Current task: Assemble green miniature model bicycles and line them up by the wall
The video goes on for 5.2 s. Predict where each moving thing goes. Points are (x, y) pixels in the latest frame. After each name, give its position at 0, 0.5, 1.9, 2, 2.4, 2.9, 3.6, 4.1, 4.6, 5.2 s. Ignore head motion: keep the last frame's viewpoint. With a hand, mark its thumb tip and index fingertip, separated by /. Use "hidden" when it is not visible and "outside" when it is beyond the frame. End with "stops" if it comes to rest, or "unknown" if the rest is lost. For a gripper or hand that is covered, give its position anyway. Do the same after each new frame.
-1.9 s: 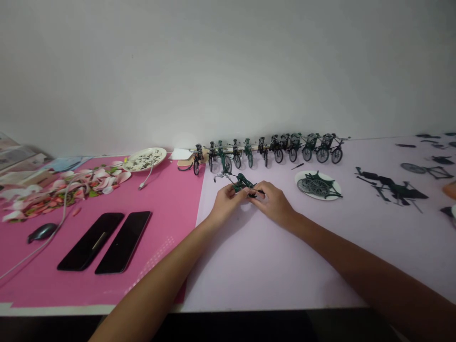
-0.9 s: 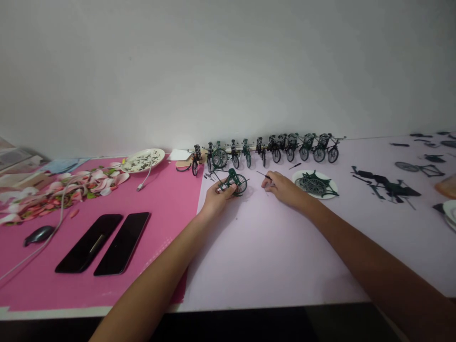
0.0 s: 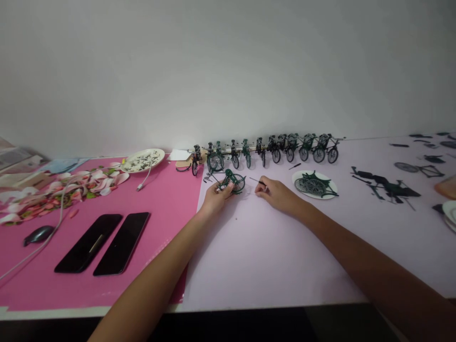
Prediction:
small black screwdriver: (259, 181) (260, 183) (259, 182) (259, 182) (259, 182) (269, 181) (269, 181) (263, 173) (252, 200) (246, 216)
left hand: (236, 182)/(231, 182) (236, 182)/(229, 179) (245, 189)/(235, 179) (246, 190)/(235, 179) (247, 199)/(235, 181) (244, 196)/(232, 182) (248, 199)/(236, 185) (246, 193)/(234, 185) stops
right hand: (258, 193)/(260, 192) (261, 195)/(264, 193) (250, 196)/(259, 192) (250, 196)/(259, 192) (249, 197)/(258, 192) (250, 191)/(267, 186) (251, 192)/(267, 186) (262, 172)/(264, 189) (242, 207)/(242, 208) (237, 220)/(236, 223)

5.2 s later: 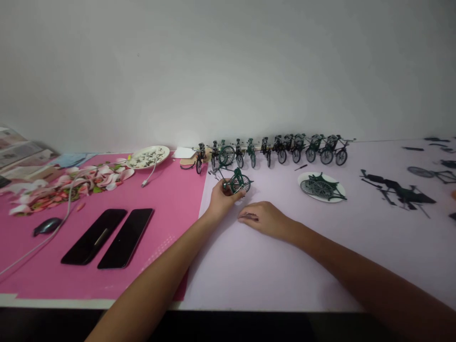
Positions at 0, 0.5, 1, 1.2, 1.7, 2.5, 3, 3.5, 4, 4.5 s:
small black screwdriver: (249, 217) (248, 215) (261, 189) stops
left hand: (247, 192)/(234, 184) (247, 192)/(234, 184) (251, 195)/(238, 187) (254, 196)/(240, 187) (252, 198)/(240, 188) (252, 198)/(240, 188) (253, 196)/(243, 191) (252, 195)/(247, 194) stops
right hand: (240, 220)/(239, 223) (241, 218)/(238, 221) (252, 191)/(251, 190) (252, 191)/(250, 191) (252, 191)/(252, 191) (251, 191)/(251, 191) stops

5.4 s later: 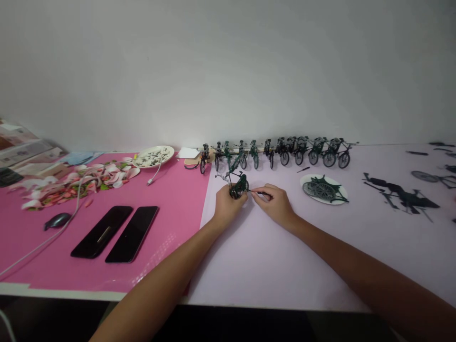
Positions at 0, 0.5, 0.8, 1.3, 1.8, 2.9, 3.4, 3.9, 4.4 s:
right hand: (254, 193)/(251, 192) (254, 194)/(250, 192) (254, 196)/(254, 192) (255, 191)/(260, 197) (255, 195)/(257, 194) (254, 194)/(257, 198) (253, 192)/(258, 200) (254, 196)/(254, 197) (255, 190)/(257, 207)

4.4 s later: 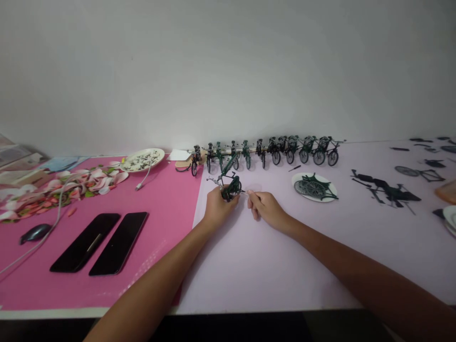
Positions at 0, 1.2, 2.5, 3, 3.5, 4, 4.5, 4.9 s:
green miniature bicycle: (229, 180) (230, 178) (233, 179) (228, 178) (221, 172) (224, 175) (240, 197) (239, 198)
small black screwdriver: (249, 193) (247, 194) (248, 194) (247, 193) (259, 195) (249, 197) (252, 201) (252, 201)
left hand: (237, 196)/(236, 191) (236, 193)/(237, 186) (238, 194)/(239, 189) (239, 193)/(237, 191) (237, 185)/(231, 187) (235, 192)/(230, 192) (235, 219)/(229, 216) (234, 219)/(235, 213)
right hand: (248, 191)/(250, 209) (247, 189)/(245, 200) (247, 189)/(244, 202) (245, 195)/(247, 206) (250, 190)/(248, 201) (247, 194)/(246, 192) (254, 185)/(253, 186) (252, 190)/(251, 188)

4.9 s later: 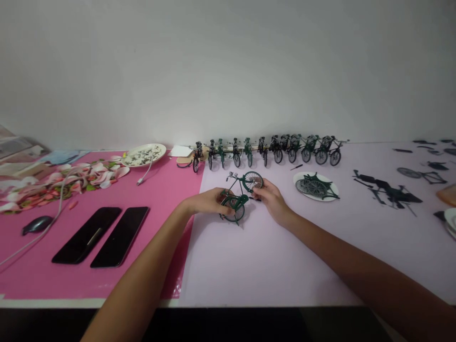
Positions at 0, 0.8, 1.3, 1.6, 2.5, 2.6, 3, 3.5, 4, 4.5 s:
green miniature bicycle: (240, 195) (244, 185) (239, 183) (241, 184) (241, 188) (241, 187) (240, 186) (239, 187) (243, 184) (246, 183)
left hand: (235, 215)/(235, 210) (229, 189)/(225, 190) (227, 178)/(227, 176) (227, 182)/(227, 176) (227, 182)/(227, 177) (228, 182)/(227, 177) (228, 177)/(229, 175) (228, 180)/(226, 178) (232, 183)/(229, 171) (231, 182)/(233, 177)
right hand: (253, 187)/(253, 185) (253, 183)/(255, 184) (247, 188)/(252, 185) (247, 190)/(251, 186) (246, 193)/(247, 191) (245, 193)/(247, 191) (246, 190)/(247, 191) (245, 193)/(246, 190) (251, 186)/(251, 187) (258, 180)/(253, 185)

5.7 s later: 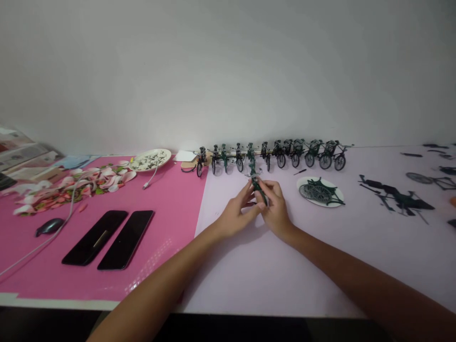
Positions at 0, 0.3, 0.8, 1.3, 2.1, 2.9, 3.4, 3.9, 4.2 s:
green miniature bicycle: (256, 181) (244, 180) (192, 149) (180, 156) (190, 157) stops
small black screwdriver: (255, 204) (255, 204) (255, 204) (255, 204) (255, 204) (255, 204) (255, 204) (255, 199) (237, 188)
white plate of green bicycle parts: (320, 192) (320, 192) (320, 192) (320, 192) (320, 192) (320, 192) (318, 193) (297, 199) (268, 208)
left hand: (264, 206)/(263, 186) (244, 184)/(245, 186) (186, 157)/(192, 157) (179, 161)/(182, 166) (190, 160)/(190, 164) (205, 181)/(209, 183) (221, 190)/(224, 189) (254, 219)/(255, 204) (238, 201)/(239, 195)
right hand: (256, 195)/(253, 179) (244, 209)/(237, 191) (250, 202)/(242, 201) (249, 203)/(242, 204) (248, 203)/(241, 205) (270, 184)/(273, 175) (328, 181)/(326, 182) (307, 191)/(304, 190) (282, 200)/(282, 200)

